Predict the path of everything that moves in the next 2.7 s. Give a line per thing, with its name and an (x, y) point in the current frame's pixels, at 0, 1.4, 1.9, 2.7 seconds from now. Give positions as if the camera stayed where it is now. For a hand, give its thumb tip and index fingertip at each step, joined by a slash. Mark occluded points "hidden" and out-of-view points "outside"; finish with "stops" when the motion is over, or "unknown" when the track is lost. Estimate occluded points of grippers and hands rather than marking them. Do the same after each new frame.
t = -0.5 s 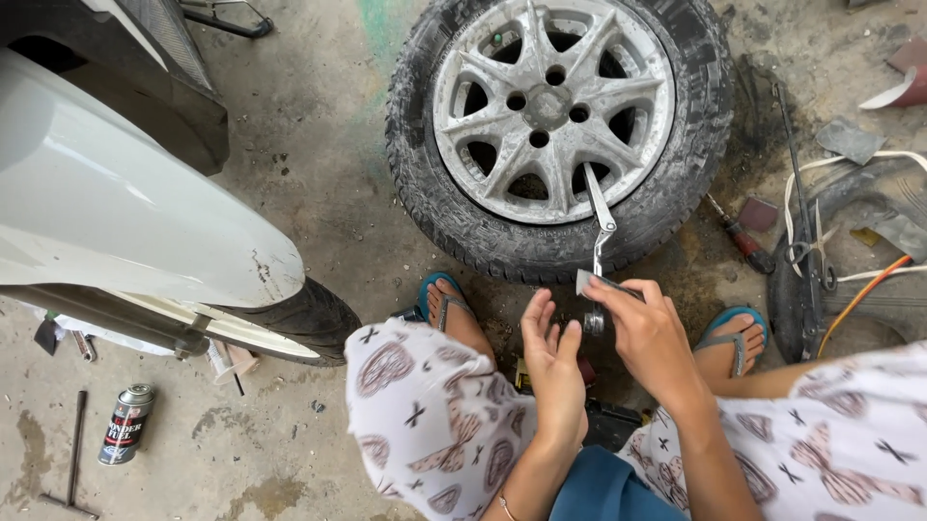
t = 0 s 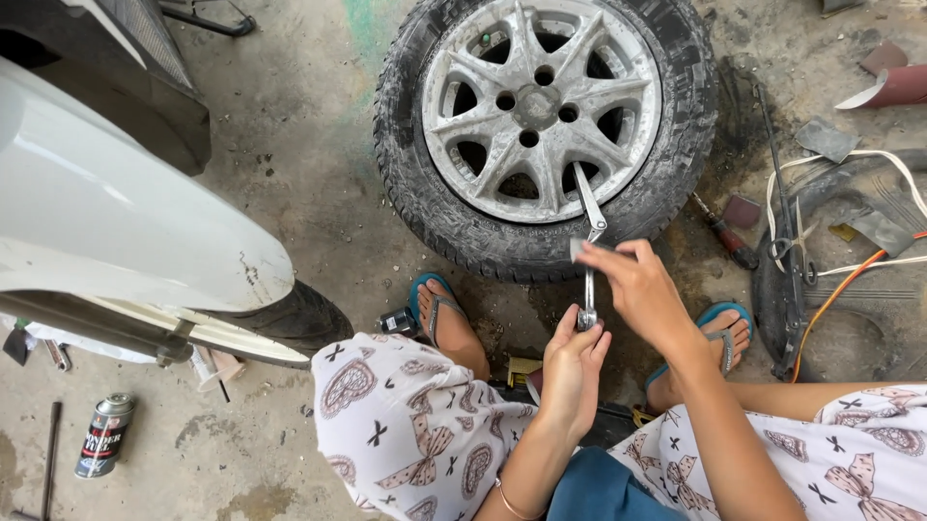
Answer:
small piece of sandpaper: (579, 250) (592, 248) (598, 258) (590, 251)
left hand: (597, 326)/(574, 307) (569, 319)/(577, 301) stops

